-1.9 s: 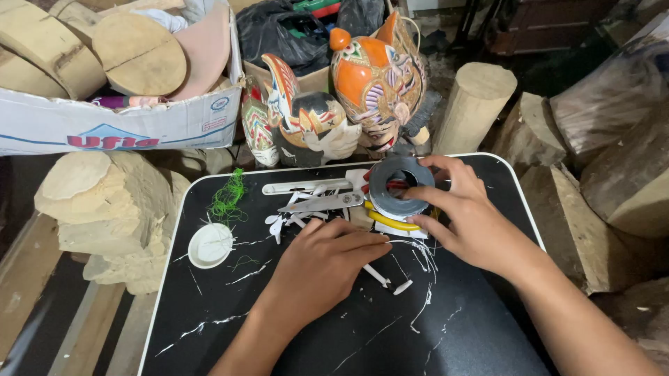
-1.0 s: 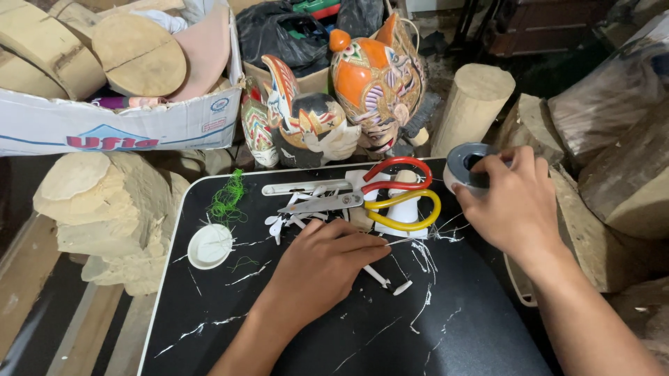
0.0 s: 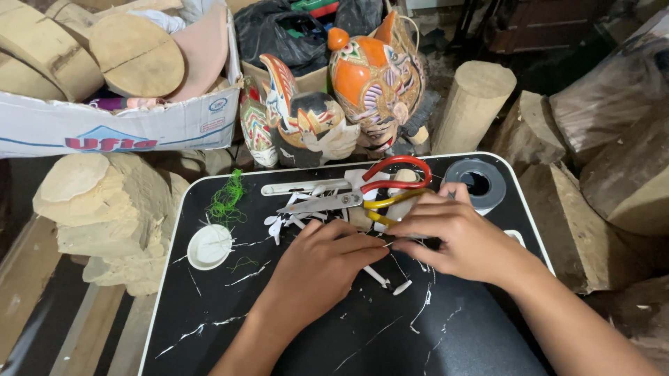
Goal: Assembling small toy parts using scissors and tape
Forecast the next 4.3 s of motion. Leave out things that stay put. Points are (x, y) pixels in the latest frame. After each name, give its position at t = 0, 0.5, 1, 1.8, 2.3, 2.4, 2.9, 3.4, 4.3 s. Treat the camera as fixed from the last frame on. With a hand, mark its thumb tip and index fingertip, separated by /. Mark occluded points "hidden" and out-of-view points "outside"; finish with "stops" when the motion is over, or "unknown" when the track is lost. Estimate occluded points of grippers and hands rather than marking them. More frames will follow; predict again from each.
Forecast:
piece of white thread: (391, 243) (388, 241) (384, 243) (384, 243) (391, 241) (389, 239) (397, 229) (391, 234) (391, 239)
left hand: (356, 268)/(383, 249) (361, 256)/(377, 234) (364, 254)/(370, 241) (363, 251)/(366, 241) (354, 259)/(378, 243) (355, 262)/(380, 251) (355, 259)/(381, 227) (373, 247)/(373, 234) (369, 244)/(369, 238)
right hand: (403, 247)/(393, 238) (407, 245)/(404, 245) (407, 246)/(406, 249) (408, 248)/(404, 247) (410, 248)/(406, 243) (409, 246)/(406, 241) (416, 232)/(410, 229) (414, 235)/(406, 229) (408, 210)/(394, 187)

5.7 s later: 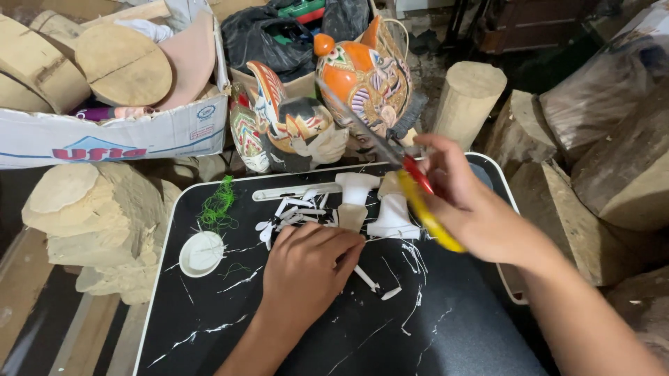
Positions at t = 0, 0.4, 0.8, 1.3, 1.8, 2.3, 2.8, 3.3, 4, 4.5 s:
scissors with red and yellow handles: (406, 167) (434, 211) (496, 238) (492, 248) (498, 244) (484, 243) (474, 240) (469, 236) (468, 232) (463, 230)
piece of white thread: (376, 239) (367, 235) (364, 233) (364, 233) (364, 229) (365, 230) (365, 232) (367, 231) stops
left hand: (354, 246)/(357, 242) (349, 239)/(349, 237) (347, 238)/(347, 235) (347, 239)/(345, 237) (347, 238)/(344, 236) (346, 237)/(345, 237) (349, 240)/(347, 238) stops
right hand: (420, 198)/(413, 141) (449, 237)/(426, 216) (545, 255)/(488, 256) (547, 262)/(524, 283) (558, 247)/(492, 266) (534, 247)/(490, 264) (513, 242)/(480, 258) (507, 228)/(474, 256) (510, 223)/(473, 249) (510, 221)/(466, 252)

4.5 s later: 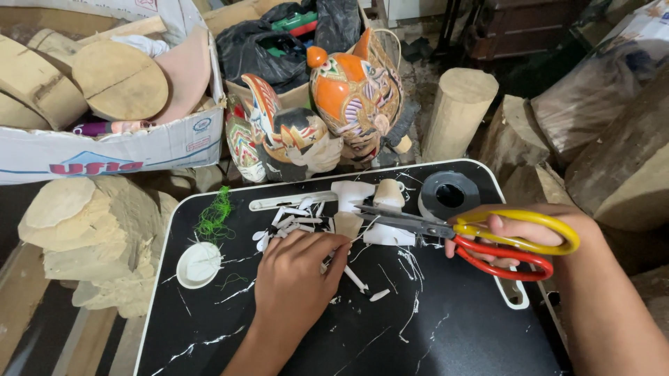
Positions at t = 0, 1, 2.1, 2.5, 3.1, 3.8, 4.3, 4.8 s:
scissors with red and yellow handles: (455, 232) (425, 193) (395, 207) stops
small white wooden puppet body with jointed arm: hidden hidden hidden hidden hidden (334, 270) (357, 258) (359, 263)
piece of white thread: (364, 231) (364, 243) (365, 248) (365, 248) (363, 254) (355, 242) (348, 225) (353, 231)
left hand: (344, 248)/(342, 247) (346, 248)/(345, 247) (348, 252)/(348, 248) (347, 253)/(348, 250) (349, 258)/(351, 252) (347, 259)/(350, 241) (343, 238)/(346, 230) (355, 246)/(347, 237)
right hand: (500, 222)/(460, 253) (430, 226)/(430, 209) (419, 223)/(405, 194) (438, 223)/(403, 197) (377, 262)/(372, 260) (370, 243)/(364, 242) (352, 220)/(346, 225) (361, 218)/(357, 218)

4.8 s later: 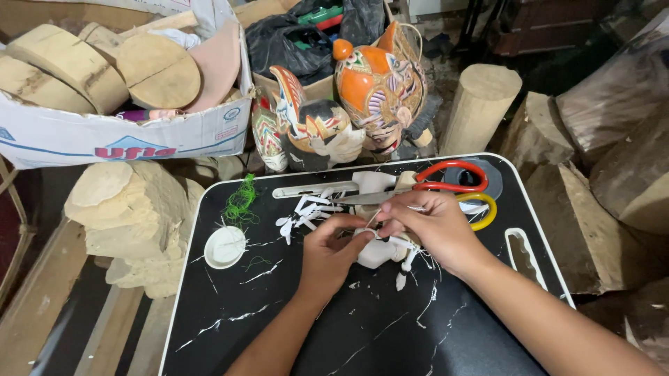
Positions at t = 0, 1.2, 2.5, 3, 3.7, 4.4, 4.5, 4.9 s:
left hand: (374, 234)/(366, 225) (378, 239)/(377, 236) (372, 233)/(378, 229) (371, 236)/(374, 224) (365, 227)/(365, 221) stops
right hand: (382, 206)/(378, 206) (382, 217)/(380, 213) (391, 210)/(388, 206) (380, 243)/(376, 236) (377, 239)/(370, 238) (382, 232)/(379, 224) (381, 231)/(379, 225) (380, 229)/(383, 207)

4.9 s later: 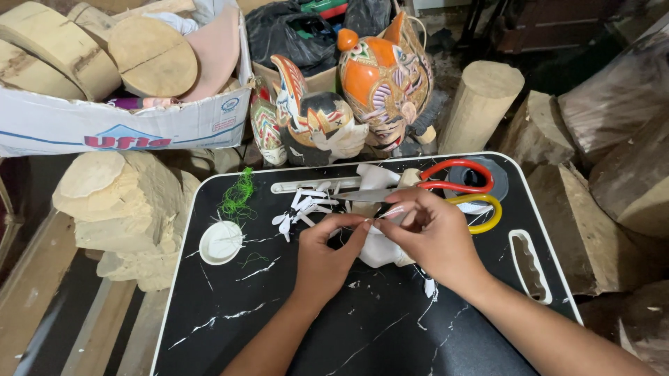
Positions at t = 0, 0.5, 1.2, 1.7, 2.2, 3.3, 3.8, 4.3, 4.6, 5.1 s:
piece of white thread: (378, 217) (373, 213) (369, 208) (367, 208) (367, 210) (365, 214) stops
right hand: (382, 227)/(386, 205) (379, 225)/(378, 218) (380, 223)/(377, 214) (378, 223)/(374, 216) (378, 221)/(376, 216) (375, 225)/(372, 222) (377, 226)/(372, 224) (371, 225)/(367, 218) (371, 224)/(370, 223) (376, 224)/(373, 224)

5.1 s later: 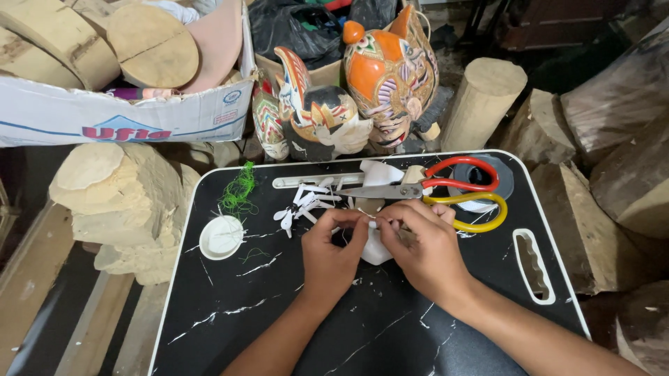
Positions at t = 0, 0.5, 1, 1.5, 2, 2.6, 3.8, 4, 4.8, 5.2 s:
small white wooden puppet body with jointed arm: (376, 245) (376, 246) (376, 248) (378, 248) (380, 248) (379, 249) (383, 254) (382, 254) (389, 258) (387, 258)
piece of white thread: (369, 216) (373, 218) (375, 219) (375, 219) (375, 220) (374, 222) (377, 227) (379, 229) (386, 237) (383, 241)
left hand: (366, 221)/(364, 219) (366, 221)/(365, 213) (366, 222)/(367, 213) (365, 221)/(367, 213) (363, 222)/(365, 211) (385, 241)/(376, 206) (388, 251)/(371, 230) (388, 251)/(371, 230) (381, 249)/(378, 238) (373, 254)/(376, 239)
right hand: (381, 222)/(379, 221) (379, 228)/(380, 224) (373, 238)/(378, 210) (383, 227)/(383, 224) (383, 226)/(382, 218) (384, 229)/(377, 225) (387, 232)/(377, 231) (391, 234)/(381, 233) (399, 241)/(392, 239) (398, 253)/(394, 252)

